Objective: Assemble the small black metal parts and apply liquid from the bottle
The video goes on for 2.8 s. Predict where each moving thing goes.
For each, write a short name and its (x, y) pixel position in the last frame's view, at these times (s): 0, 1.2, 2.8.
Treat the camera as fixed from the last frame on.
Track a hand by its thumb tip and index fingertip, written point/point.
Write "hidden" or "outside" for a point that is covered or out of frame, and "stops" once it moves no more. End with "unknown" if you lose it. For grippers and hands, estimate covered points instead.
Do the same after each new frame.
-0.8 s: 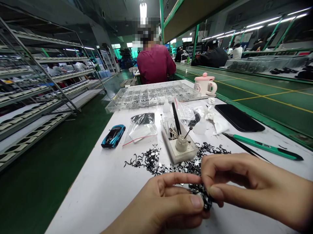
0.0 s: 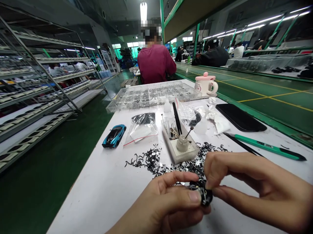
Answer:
small black metal assembly: (202, 194) (205, 196) (188, 182)
left hand: (203, 195)/(196, 178) (205, 196)/(199, 178) (203, 201)/(184, 167)
right hand: (209, 189)/(214, 197) (216, 197)/(215, 208) (192, 186)/(193, 181)

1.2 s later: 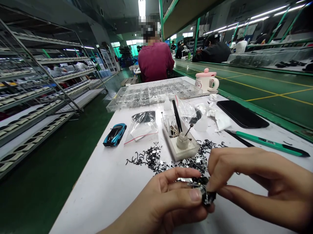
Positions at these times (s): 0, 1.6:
small black metal assembly: (204, 193) (187, 179)
left hand: (204, 193)/(199, 175) (202, 198)/(184, 165)
right hand: (216, 194)/(214, 205) (191, 183)/(193, 178)

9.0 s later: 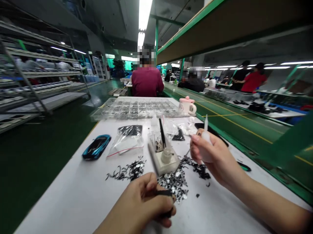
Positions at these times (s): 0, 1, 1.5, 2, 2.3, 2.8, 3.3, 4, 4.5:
small black metal assembly: (165, 201) hidden hidden (165, 202) (164, 205) (166, 210) (164, 199) (160, 196) (162, 195)
small white squeeze bottle: (206, 144) (200, 150) (200, 148) (204, 151) (209, 140) (197, 141) (186, 176) (182, 180) (183, 181)
thin metal applicator stick: (190, 149) (185, 154) (185, 154) (189, 155) (183, 146) (176, 146) (170, 147) stops
right hand: (192, 134)/(200, 145) (187, 141)/(193, 154) (187, 140)/(193, 154) (188, 141)/(196, 155) (196, 132)/(202, 139) (181, 137)/(185, 142) (167, 195)/(173, 190) (163, 199)/(171, 193) (165, 195)/(172, 191)

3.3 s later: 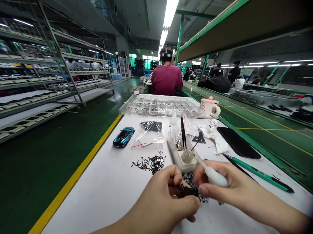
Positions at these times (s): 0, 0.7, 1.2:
left hand: (200, 205)/(178, 184) (192, 199)/(174, 183) (194, 200)/(174, 183)

